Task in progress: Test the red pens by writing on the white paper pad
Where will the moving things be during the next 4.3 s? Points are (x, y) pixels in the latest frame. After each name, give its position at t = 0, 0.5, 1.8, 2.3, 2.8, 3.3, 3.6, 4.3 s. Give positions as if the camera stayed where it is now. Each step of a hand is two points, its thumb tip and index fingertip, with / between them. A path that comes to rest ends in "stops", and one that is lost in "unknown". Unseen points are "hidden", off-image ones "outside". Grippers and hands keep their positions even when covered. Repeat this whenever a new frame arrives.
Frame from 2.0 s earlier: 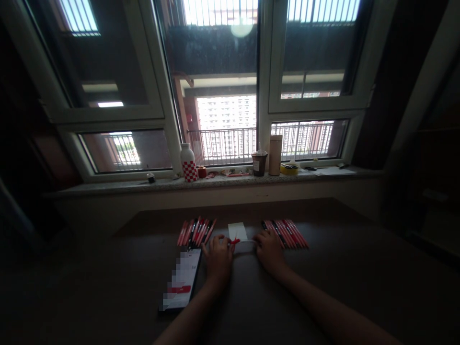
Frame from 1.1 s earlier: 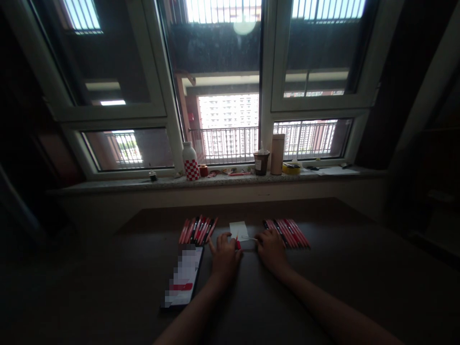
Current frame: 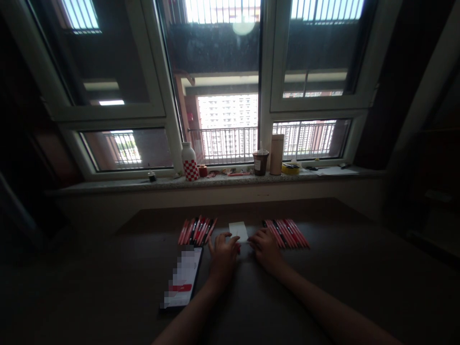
left hand: (237, 244)/(239, 238) (237, 245)/(239, 245) (234, 244)/(239, 245) (230, 245)/(236, 244) (231, 246)/(237, 245) (230, 246)/(237, 246) (230, 247)/(237, 247) (234, 245)/(238, 242)

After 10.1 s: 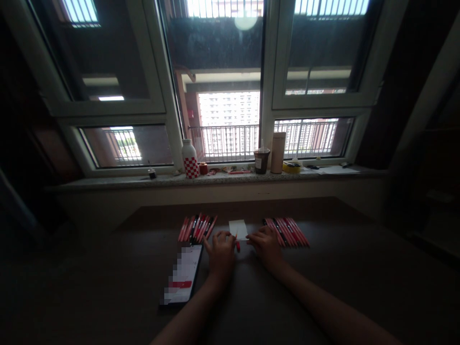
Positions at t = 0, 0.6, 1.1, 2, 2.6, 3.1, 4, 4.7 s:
left hand: (235, 242)/(237, 240) (230, 243)/(237, 238) (229, 245)/(238, 235) (242, 246)/(245, 246) (244, 249)/(245, 248) (246, 249)/(247, 250) (245, 247)/(248, 247) (245, 250)/(248, 245)

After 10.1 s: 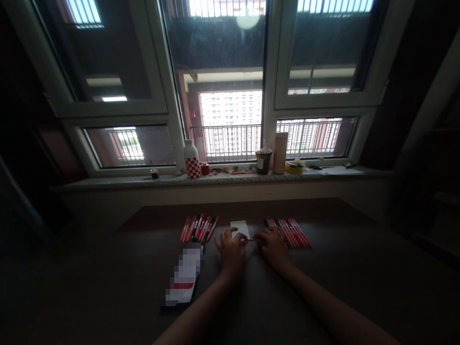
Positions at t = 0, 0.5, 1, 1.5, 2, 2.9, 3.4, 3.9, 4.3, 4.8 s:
left hand: (243, 241)/(246, 239) (249, 246)/(249, 243) (248, 246)/(246, 242) (249, 246)/(247, 243) (252, 248)/(251, 246) (249, 247)/(251, 247) (249, 245)/(250, 245) (249, 245)/(249, 242) (251, 250)/(242, 234) (242, 256)/(228, 237)

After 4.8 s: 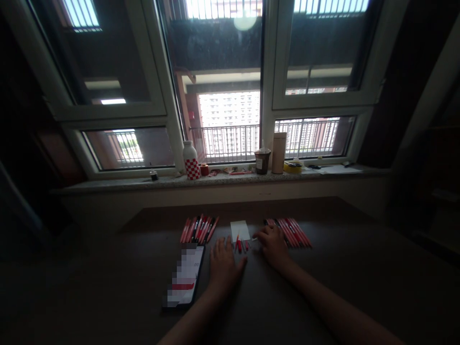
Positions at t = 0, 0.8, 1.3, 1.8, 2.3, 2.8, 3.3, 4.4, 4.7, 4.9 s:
right hand: (266, 241)/(253, 237) (259, 245)/(252, 249) (260, 242)/(253, 239) (257, 245)/(250, 242) (260, 244)/(250, 240) (263, 245)/(252, 236) (255, 240)/(252, 236) (251, 245)/(248, 243) (251, 243)/(248, 240) (253, 241)/(250, 237)

